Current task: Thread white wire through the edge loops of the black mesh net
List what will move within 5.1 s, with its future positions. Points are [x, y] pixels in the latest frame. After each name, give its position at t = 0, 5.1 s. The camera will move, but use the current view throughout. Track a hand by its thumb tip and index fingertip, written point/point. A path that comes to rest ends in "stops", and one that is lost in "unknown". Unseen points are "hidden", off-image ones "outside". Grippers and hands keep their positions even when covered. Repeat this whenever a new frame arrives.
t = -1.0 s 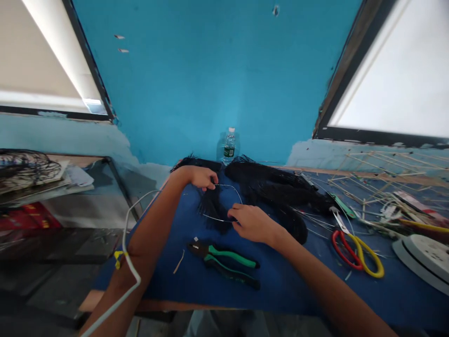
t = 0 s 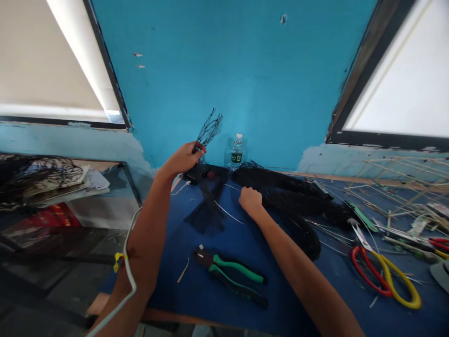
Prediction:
black mesh net: [206, 190] [237, 182]
curved white wire: [237, 190] [296, 201]
right hand: [238, 201]/[242, 195] [268, 171]/[262, 171]

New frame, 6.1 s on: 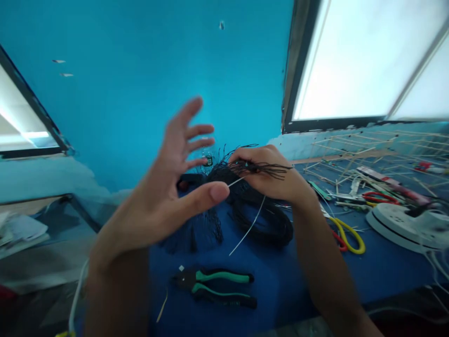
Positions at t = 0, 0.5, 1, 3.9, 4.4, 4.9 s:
black mesh net: [214, 183] [215, 173] [168, 198] [214, 214] [218, 220] [215, 217]
curved white wire: [265, 198] [264, 196] [250, 187] [260, 156] [236, 155] [233, 153]
left hand: [229, 189]/[208, 107] [232, 187]/[230, 152] [164, 138]/[180, 139] [191, 146]/[189, 152] [210, 163]/[210, 163] [203, 161]/[205, 161]
right hand: [241, 172]/[232, 175] [233, 163]/[221, 163] [227, 151]/[220, 143] [283, 156]/[270, 161] [251, 153]/[243, 158] [240, 152]/[236, 155]

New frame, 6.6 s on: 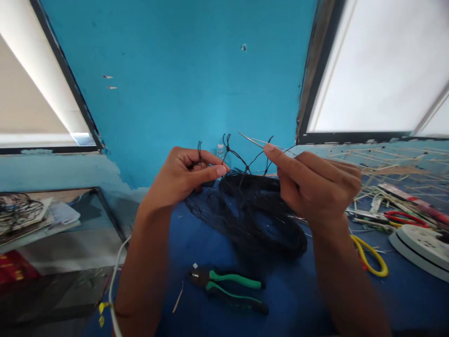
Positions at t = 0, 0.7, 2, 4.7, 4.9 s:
black mesh net: [224, 211] [226, 209] [229, 210] [231, 212] [233, 213]
curved white wire: [265, 146] [262, 151] [269, 161] [256, 186] [256, 186]
left hand: [227, 167]/[221, 169] [223, 153]/[220, 155] [221, 161]/[218, 156] [225, 175]/[222, 173] [221, 171]/[224, 168]
right hand: [283, 162]/[265, 147] [280, 165]/[261, 153] [289, 169]/[274, 161] [280, 191]/[264, 185] [281, 194]/[262, 185]

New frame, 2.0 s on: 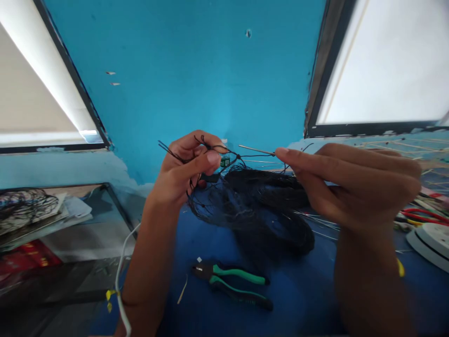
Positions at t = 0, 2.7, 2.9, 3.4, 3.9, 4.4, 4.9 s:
curved white wire: [274, 154] [260, 180] [259, 180] [253, 180] [303, 209] [319, 174] [315, 197]
left hand: [221, 153]/[218, 149] [226, 168]/[223, 167] [222, 165]/[224, 161] [235, 168]/[244, 174] [234, 171]/[228, 182] [229, 161]/[224, 176] [242, 173]/[234, 187]
right hand: [297, 162]/[280, 152] [286, 186]/[269, 179] [287, 189]/[266, 180] [281, 184]/[257, 181] [281, 170]/[267, 156] [291, 140]/[296, 146] [272, 157]/[273, 163]

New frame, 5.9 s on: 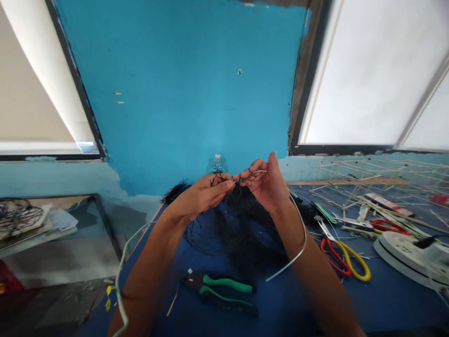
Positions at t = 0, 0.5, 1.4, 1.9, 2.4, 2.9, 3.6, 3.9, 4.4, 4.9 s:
curved white wire: [293, 199] [290, 195] [295, 177] [300, 178] [304, 177] [304, 178] [302, 180] [295, 184] [293, 181] [299, 181]
left hand: [238, 181]/[232, 189] [243, 185]/[231, 194] [221, 200]/[228, 175] [221, 191]/[222, 176] [222, 183]/[222, 166] [224, 186]/[226, 169] [228, 187]/[231, 174] [233, 190]/[230, 183] [222, 181]/[219, 176] [223, 183]/[217, 181]
right hand: [271, 148]/[251, 172] [262, 149]/[259, 176] [274, 152]/[276, 177] [278, 152]/[281, 176] [282, 150]/[284, 174] [281, 150]/[282, 175] [279, 152]/[281, 176] [270, 153]/[275, 176] [273, 151]/[273, 172] [275, 152]/[279, 173]

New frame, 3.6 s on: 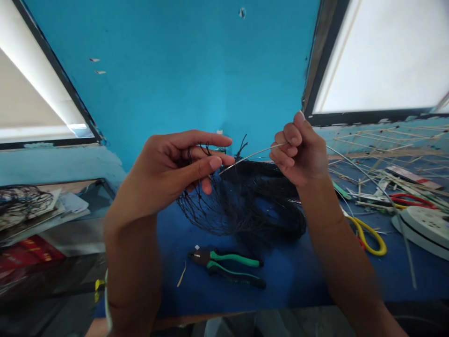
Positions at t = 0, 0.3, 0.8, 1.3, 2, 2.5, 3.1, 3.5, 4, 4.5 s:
curved white wire: [328, 148] [318, 154] [315, 151] [324, 149] [343, 148] [322, 150] [333, 147] [341, 152] [331, 183] [318, 167]
left hand: [228, 161]/[231, 145] [235, 164]/[231, 155] [219, 151]/[215, 145] [221, 155]/[214, 154] [228, 157]/[223, 156] [210, 179]/[235, 149] [220, 171]/[232, 152] [226, 164]/[235, 159] [226, 159]/[237, 155] [223, 156]/[234, 145]
right hand: [298, 109]/[298, 145] [286, 113]/[289, 146] [289, 110]/[287, 141] [293, 110]/[295, 142] [313, 110]/[299, 153] [290, 114]/[291, 151] [305, 111]/[299, 152] [311, 117]/[295, 163] [284, 153]/[276, 192] [287, 125]/[268, 170]

